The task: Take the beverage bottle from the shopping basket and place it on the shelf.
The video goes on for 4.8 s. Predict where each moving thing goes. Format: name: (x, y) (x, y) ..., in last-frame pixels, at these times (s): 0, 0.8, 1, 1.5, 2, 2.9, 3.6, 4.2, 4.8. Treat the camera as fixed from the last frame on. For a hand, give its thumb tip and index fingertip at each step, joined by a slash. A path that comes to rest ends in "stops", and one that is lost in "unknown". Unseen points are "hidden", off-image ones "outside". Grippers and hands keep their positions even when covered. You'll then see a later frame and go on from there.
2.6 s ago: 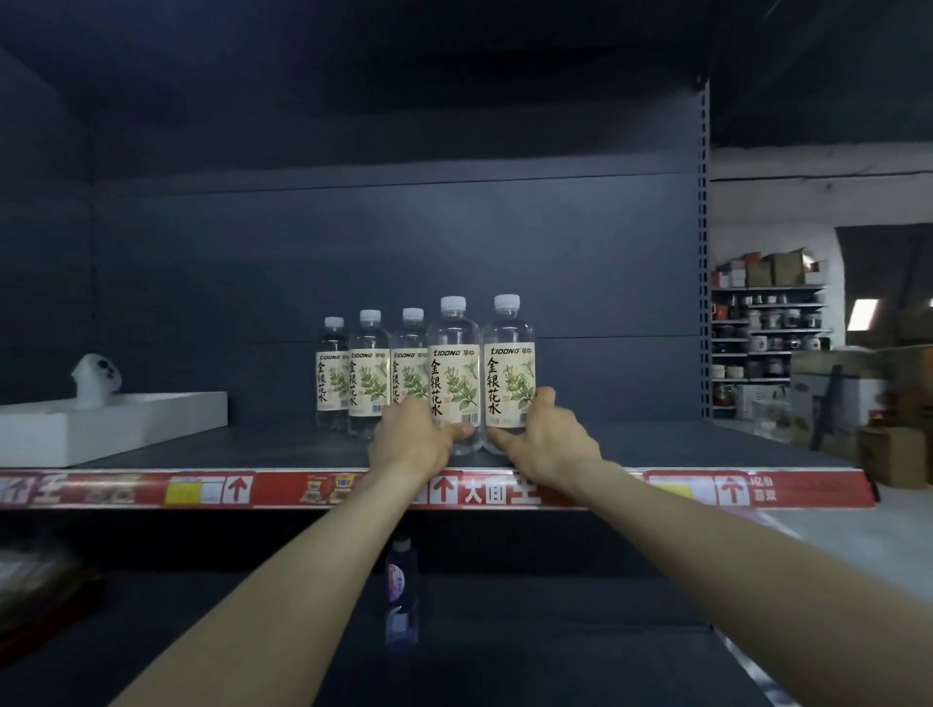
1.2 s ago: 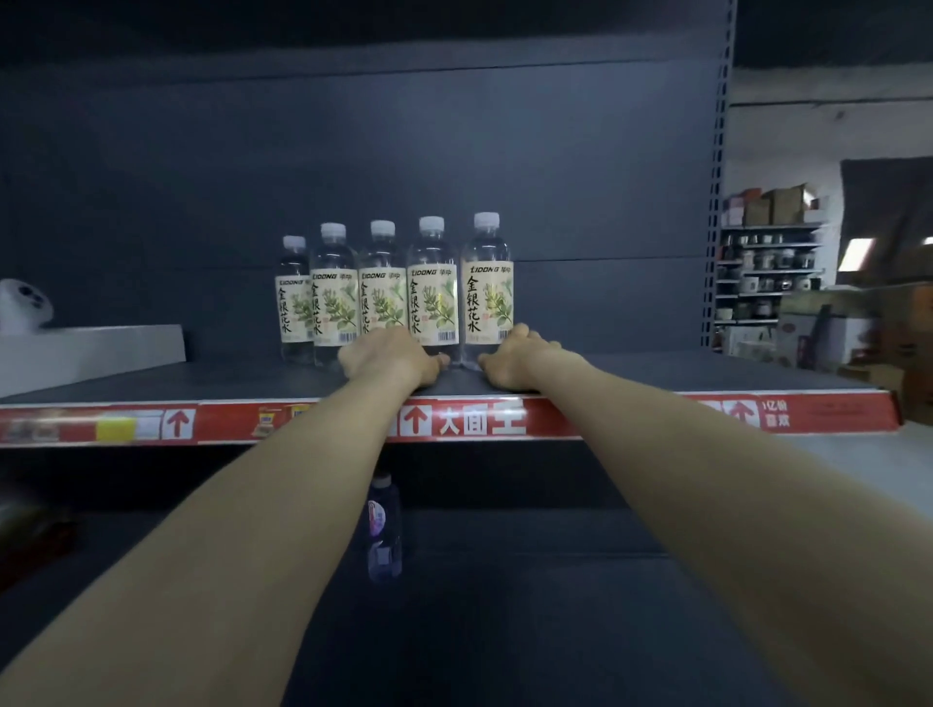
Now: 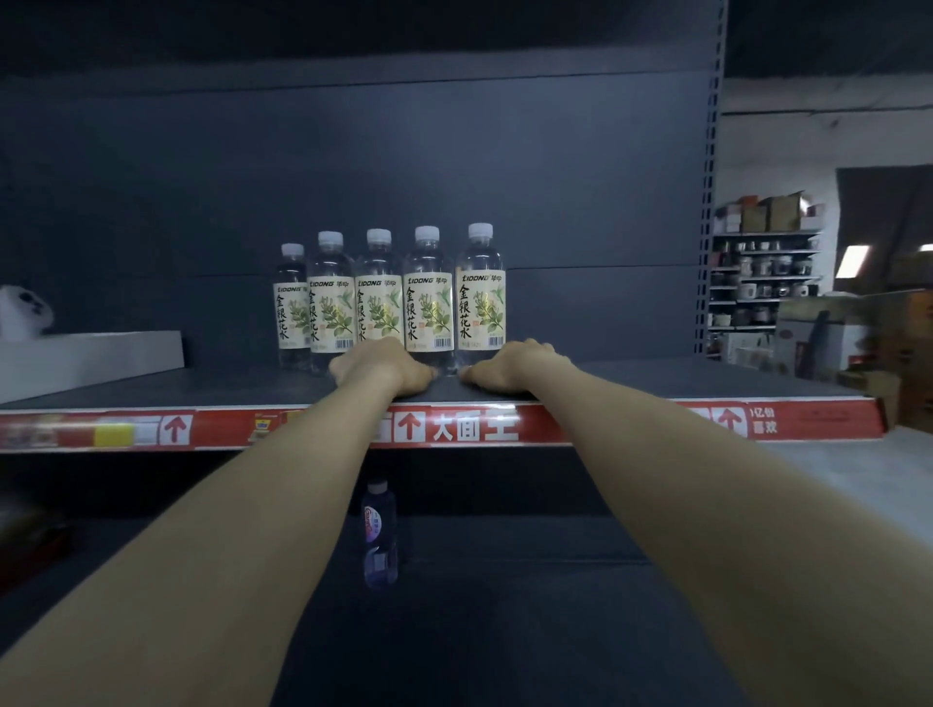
left hand: (445, 365)/(400, 373) outside outside outside outside outside outside outside outside
right hand: (459, 367)/(509, 353) outside outside outside outside outside outside outside outside

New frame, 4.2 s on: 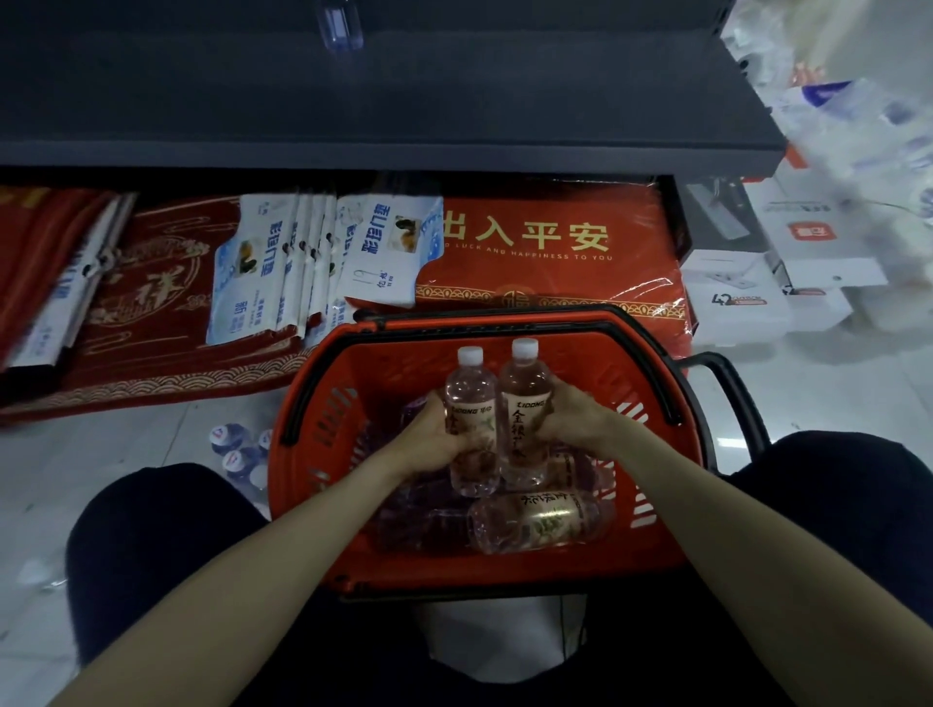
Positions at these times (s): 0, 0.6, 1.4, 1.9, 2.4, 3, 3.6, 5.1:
clear honeysuckle water bottle: (471, 423) (486, 372) hidden hidden hidden hidden hidden hidden
clear honeysuckle water bottle: (525, 415) (545, 379) hidden hidden hidden hidden hidden hidden
left hand: (492, 437)/(469, 382) (512, 386)/(489, 341) unknown
right hand: (533, 445)/(521, 402) (535, 408)/(545, 375) unknown

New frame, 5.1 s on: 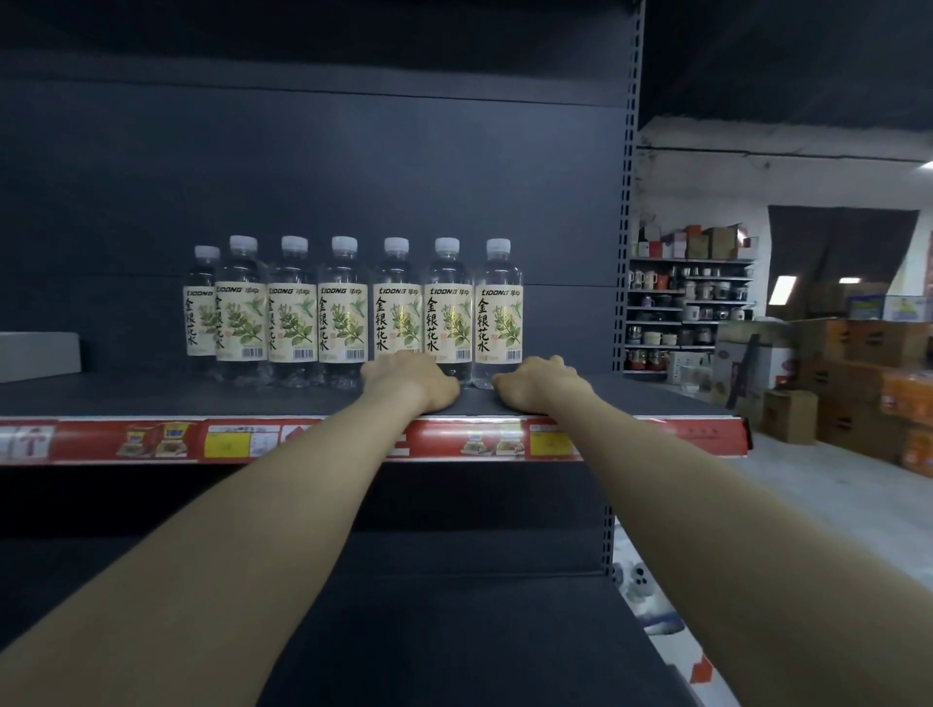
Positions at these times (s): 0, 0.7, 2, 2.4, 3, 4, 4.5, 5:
left hand: (458, 376)/(422, 378) (475, 435)/(477, 418) outside outside outside outside outside outside
right hand: (497, 374)/(529, 371) (494, 438)/(482, 458) outside outside outside outside outside outside

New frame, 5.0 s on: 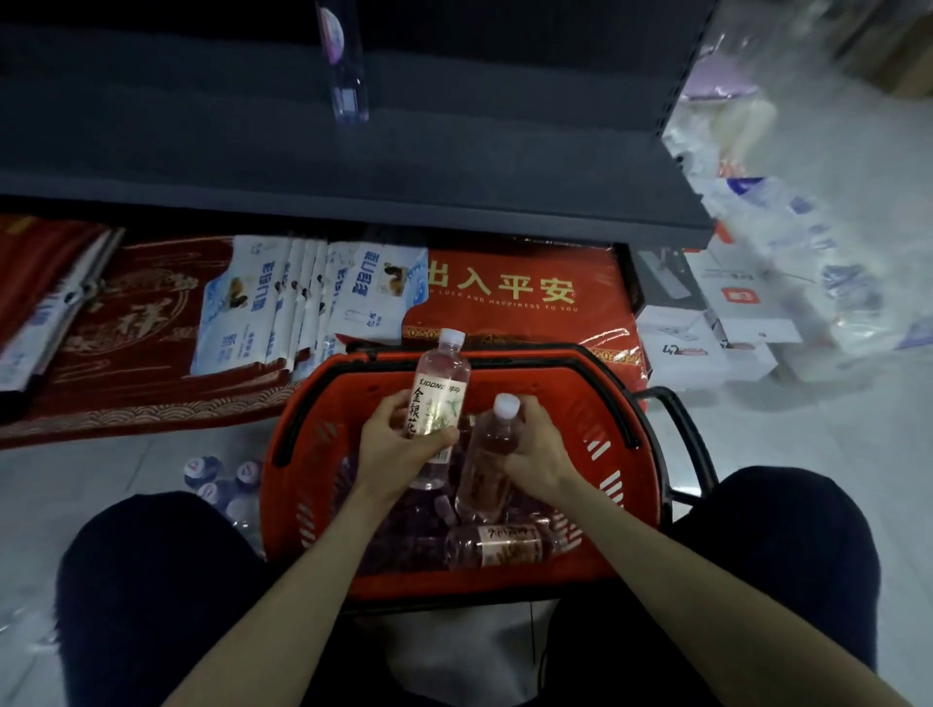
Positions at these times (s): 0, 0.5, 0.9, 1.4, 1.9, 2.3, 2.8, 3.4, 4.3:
clear honeysuckle water bottle: (433, 410) (426, 346) (388, 202) outside outside outside outside outside outside
clear honeysuckle water bottle: (488, 462) (480, 389) (457, 201) outside outside outside outside outside outside
left hand: (456, 438)/(422, 398) (448, 378)/(424, 333) (403, 221)/(365, 159) outside outside outside outside outside outside
right hand: (479, 459)/(501, 413) (466, 365)/(479, 343) (421, 144)/(465, 93) outside unknown

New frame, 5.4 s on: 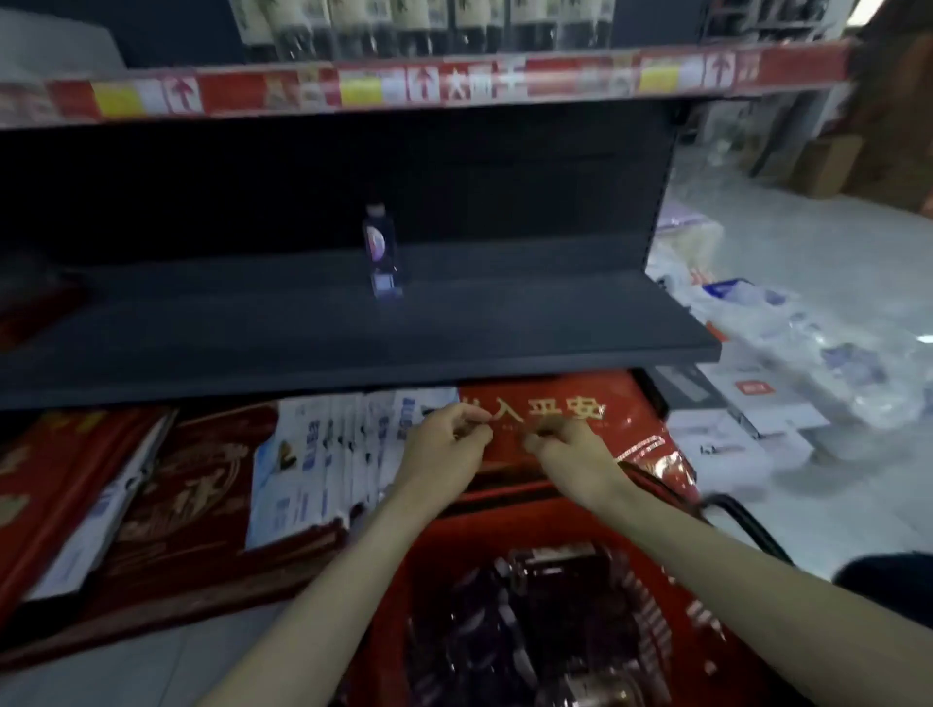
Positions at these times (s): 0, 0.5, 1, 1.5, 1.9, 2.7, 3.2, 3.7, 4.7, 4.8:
clear honeysuckle water bottle: (561, 566) (561, 566) (561, 566) (571, 563) (568, 564) (569, 576) (566, 578) (532, 500) (446, 453) (445, 427)
clear honeysuckle water bottle: (595, 690) (595, 690) (595, 690) (584, 695) (593, 693) (584, 682) (603, 661) (590, 553) (525, 489) (530, 459)
left hand: (486, 425)/(494, 418) (513, 578)/(517, 574) (541, 594)/(540, 535) (552, 594)/(546, 548) (553, 587)/(542, 542) (552, 612)/(538, 548) (560, 614)/(541, 563) (561, 572)/(527, 524) (500, 480)/(468, 451) (494, 451)/(459, 425)
right hand: (523, 439)/(514, 442) (614, 647)/(606, 639) (611, 647)/(617, 657) (569, 660)/(594, 655) (598, 666)/(610, 693) (571, 629)/(599, 644) (602, 627)/(610, 635) (556, 540)/(582, 502) (508, 468)/(504, 459) (499, 439)/(502, 443)

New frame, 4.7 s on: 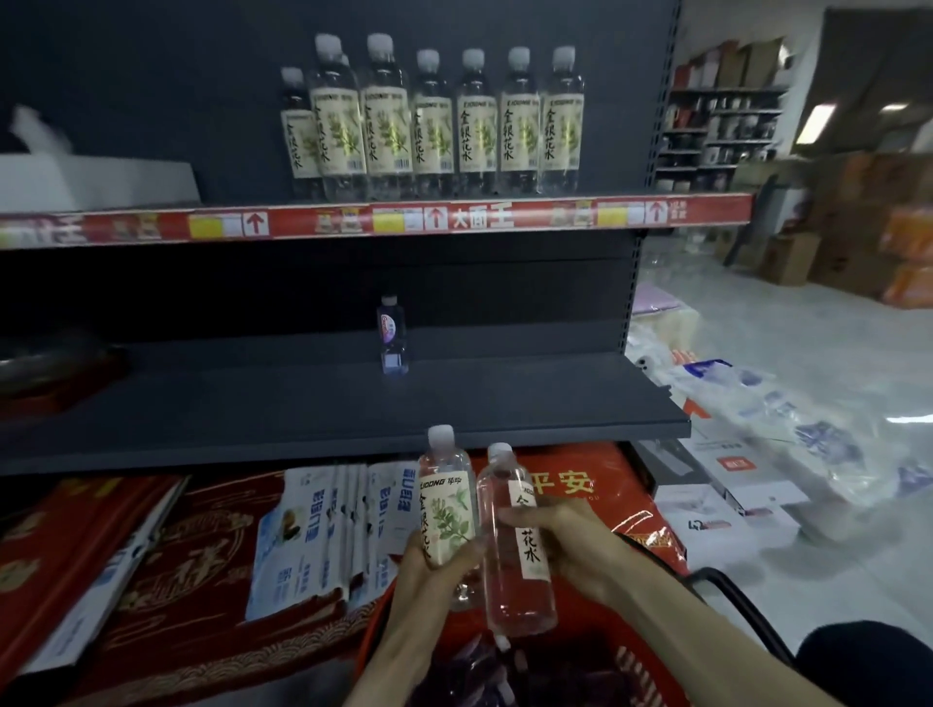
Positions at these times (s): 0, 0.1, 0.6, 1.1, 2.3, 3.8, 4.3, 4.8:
clear honeysuckle water bottle: (448, 516) (448, 491) (428, 309) (417, 136) (449, 114) (438, 124) stops
clear honeysuckle water bottle: (515, 541) (518, 515) (505, 329) (490, 147) (502, 113) (486, 124) stops
left hand: (494, 537)/(467, 514) (489, 510)/(460, 490) (461, 345)/(452, 325) (456, 187)/(431, 157) (471, 176)/(420, 157) (459, 183)/(416, 193) (459, 182)/(420, 199) (492, 277)/(490, 275)
right hand: (501, 528)/(499, 522) (494, 501)/(497, 507) (475, 296)/(485, 301) (469, 164)/(475, 124) (490, 154)/(514, 160) (479, 178)/(512, 184) (480, 176)/(513, 199) (514, 291)/(511, 289)

